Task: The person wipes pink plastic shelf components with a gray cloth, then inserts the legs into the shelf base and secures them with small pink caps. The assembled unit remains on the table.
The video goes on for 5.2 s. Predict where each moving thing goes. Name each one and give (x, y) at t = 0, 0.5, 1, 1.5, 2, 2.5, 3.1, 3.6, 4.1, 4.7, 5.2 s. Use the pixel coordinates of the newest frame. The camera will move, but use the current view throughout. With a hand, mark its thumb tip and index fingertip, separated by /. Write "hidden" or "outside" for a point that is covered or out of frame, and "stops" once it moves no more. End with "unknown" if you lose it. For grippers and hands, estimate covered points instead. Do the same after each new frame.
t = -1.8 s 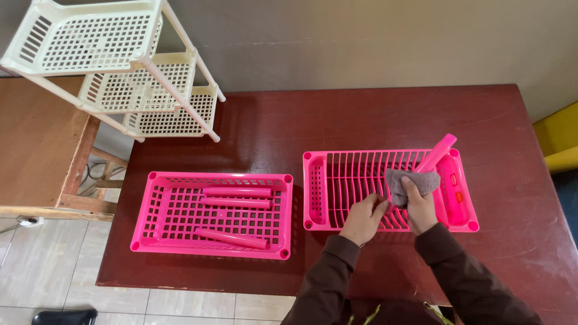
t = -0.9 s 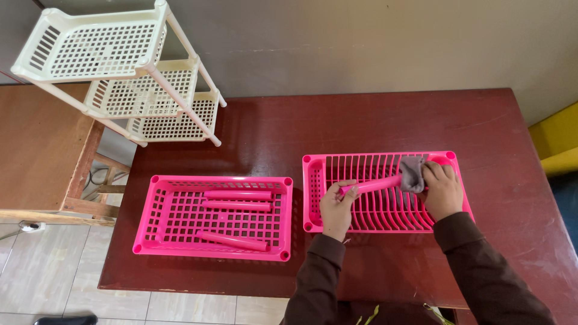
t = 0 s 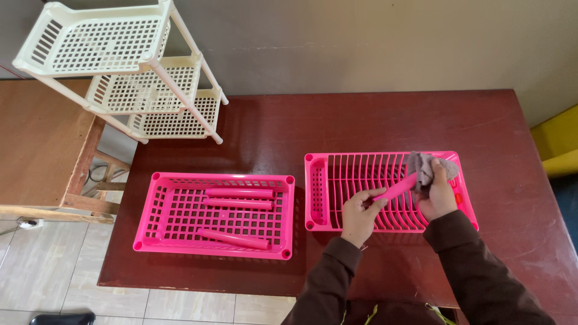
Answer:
gray cloth: (428, 170) (418, 173) (411, 185) (405, 190) (443, 175) (444, 172) (443, 177) (427, 186) (419, 189) (467, 187) (467, 187)
pink slotted dish rack tray: (388, 192) (388, 192) (388, 192) (388, 192) (388, 192) (388, 192) (388, 192) (388, 192) (388, 192) (422, 188) (427, 186)
pink plastic tube leg: (404, 186) (409, 181) (415, 183) (420, 179) (406, 195) (401, 192) (404, 202) (381, 205) (350, 182) (303, 178) (276, 182)
left hand: (385, 200)/(384, 189) (384, 204)/(378, 184) (385, 209)/(381, 191) (384, 202)/(383, 197) (380, 208)/(380, 199) (369, 203)/(372, 198) (380, 219)/(382, 221) (353, 217)/(359, 223) (337, 217)/(338, 204) (299, 212)/(299, 195) (280, 211)/(278, 195)
right hand: (435, 162)/(423, 161) (417, 169)/(412, 168) (407, 184)/(403, 179) (401, 187)/(394, 183) (439, 166)/(435, 168) (449, 169)/(441, 165) (453, 174)/(443, 169) (420, 191)/(434, 176) (428, 199)/(431, 180) (435, 183)/(435, 158) (300, 222)/(304, 193)

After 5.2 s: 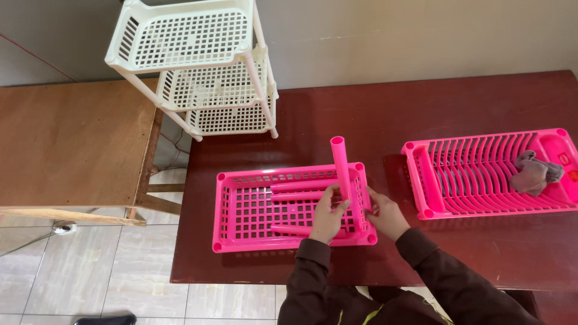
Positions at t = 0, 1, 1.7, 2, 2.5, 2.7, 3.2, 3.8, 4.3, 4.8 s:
pink lattice basket base: (294, 209) (336, 200) (343, 202) stops
pink plastic tube leg: (342, 173) (259, 169) (261, 164) (265, 162) (260, 160) (259, 156) (259, 157) (260, 157) (258, 153) (262, 152)
left hand: (349, 202)/(345, 186) (270, 176)/(265, 170) (270, 175)/(266, 165) (267, 175)/(265, 164) (274, 169)/(258, 158) (271, 156)/(256, 149) (261, 160)/(259, 148) (273, 159)/(260, 158) (268, 158)/(259, 151) (330, 197)/(316, 171)
right hand: (364, 213)/(366, 184) (413, 206)/(418, 187) (419, 200)/(422, 178) (419, 199)/(422, 177) (418, 199)/(421, 178) (419, 199)/(422, 179) (420, 198)/(422, 177) (421, 199)/(423, 178) (416, 201)/(419, 178) (385, 200)/(380, 184)

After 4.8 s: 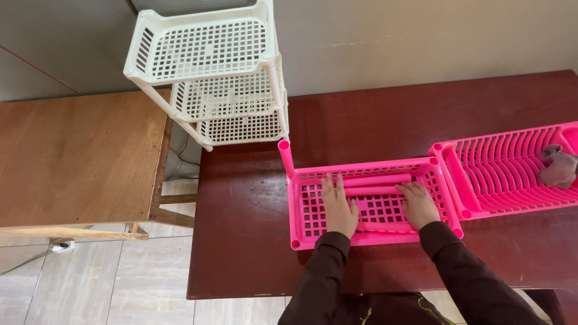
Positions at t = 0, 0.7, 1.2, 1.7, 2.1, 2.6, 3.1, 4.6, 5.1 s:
pink plastic tube leg: (372, 190) (435, 175) (476, 142) (477, 135) (464, 137) (463, 135) (464, 137) (458, 137) (454, 140)
left hand: (351, 199)/(336, 174) (406, 215)/(393, 188) (430, 242)/(412, 221) (431, 240)/(411, 220) (431, 239)/(408, 219) (430, 240)/(408, 220) (430, 242)/(407, 224) (428, 241)/(403, 228) (426, 225)/(408, 218)
right hand: (404, 200)/(398, 184) (425, 183)/(425, 172) (461, 149)/(462, 140) (458, 144)/(459, 134) (445, 146)/(448, 138) (438, 146)/(453, 134) (448, 143)/(448, 133) (443, 146)/(444, 137) (446, 149)/(473, 130)

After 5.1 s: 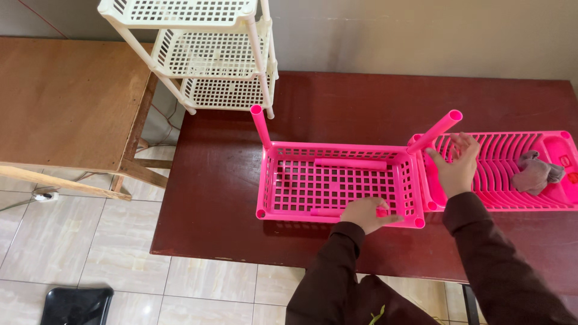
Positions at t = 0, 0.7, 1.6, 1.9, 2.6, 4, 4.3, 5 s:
pink lattice basket base: (339, 184) (339, 184) (339, 184) (339, 184) (351, 198) (346, 181) stops
pink plastic tube leg: (350, 163) (357, 170) (264, 204) (258, 211) (252, 213) (262, 216) (266, 218) (276, 207)
pink plastic tube leg: (347, 213) hidden hidden hidden (289, 216) stops
left hand: (397, 222)/(382, 214) (333, 186)/(332, 179) (278, 208)/(276, 192) (279, 208)/(279, 193) (283, 206)/(286, 200) (283, 197)/(280, 204) (287, 200)/(282, 205) (299, 206)/(288, 208)
right hand: (428, 151)/(457, 135) (383, 186)/(379, 170) (279, 210)/(276, 192) (271, 223)/(266, 205) (259, 224)/(262, 210) (278, 224)/(271, 215) (276, 231)/(280, 212) (309, 217)/(310, 212)

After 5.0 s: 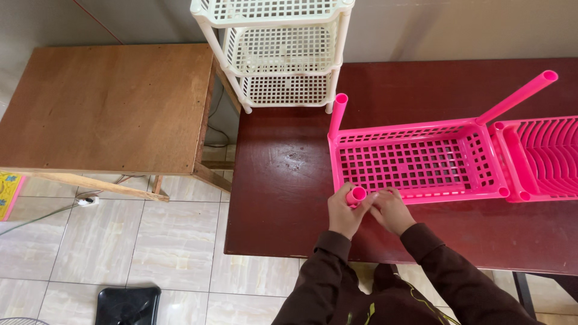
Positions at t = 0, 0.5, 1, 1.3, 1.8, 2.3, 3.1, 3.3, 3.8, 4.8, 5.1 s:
pink plastic tube leg: (429, 190) (429, 190) (429, 190) (449, 202) (558, 221) outside outside outside outside outside outside
left hand: (375, 195)/(361, 197) (371, 193)/(359, 197) (354, 218)/(330, 197) (390, 224)/(380, 218) (418, 197)/(416, 186) (441, 187)/(444, 180) (463, 203)/(454, 196) stops
right hand: (370, 207)/(369, 203) (369, 208)/(367, 201) (403, 187)/(404, 184) (407, 191)/(411, 185) (432, 201)/(425, 186) (566, 169)/(566, 134) (560, 188)/(554, 173) (556, 197)/(546, 182) (541, 193)/(543, 179) (534, 197)/(529, 187) (531, 202)/(536, 192)

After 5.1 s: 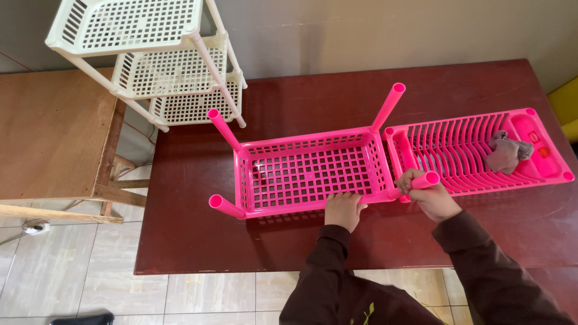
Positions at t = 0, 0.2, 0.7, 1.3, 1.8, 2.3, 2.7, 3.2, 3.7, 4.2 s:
left hand: (364, 205)/(357, 199) (365, 205)/(357, 200) (363, 206)/(356, 200) (364, 205)/(358, 199) (366, 205)/(359, 199) (367, 204)/(359, 197) (361, 206)/(360, 198) (361, 211)/(364, 201) (381, 208)/(374, 200) (434, 202)/(432, 191)
right hand: (409, 199)/(409, 189) (414, 201)/(413, 191) (401, 194)/(404, 186) (401, 197)/(398, 189) (407, 199)/(403, 193) (399, 190)/(402, 185) (395, 196)/(395, 191) (399, 202)/(398, 197) (399, 208)/(399, 191) (501, 189)/(503, 184)

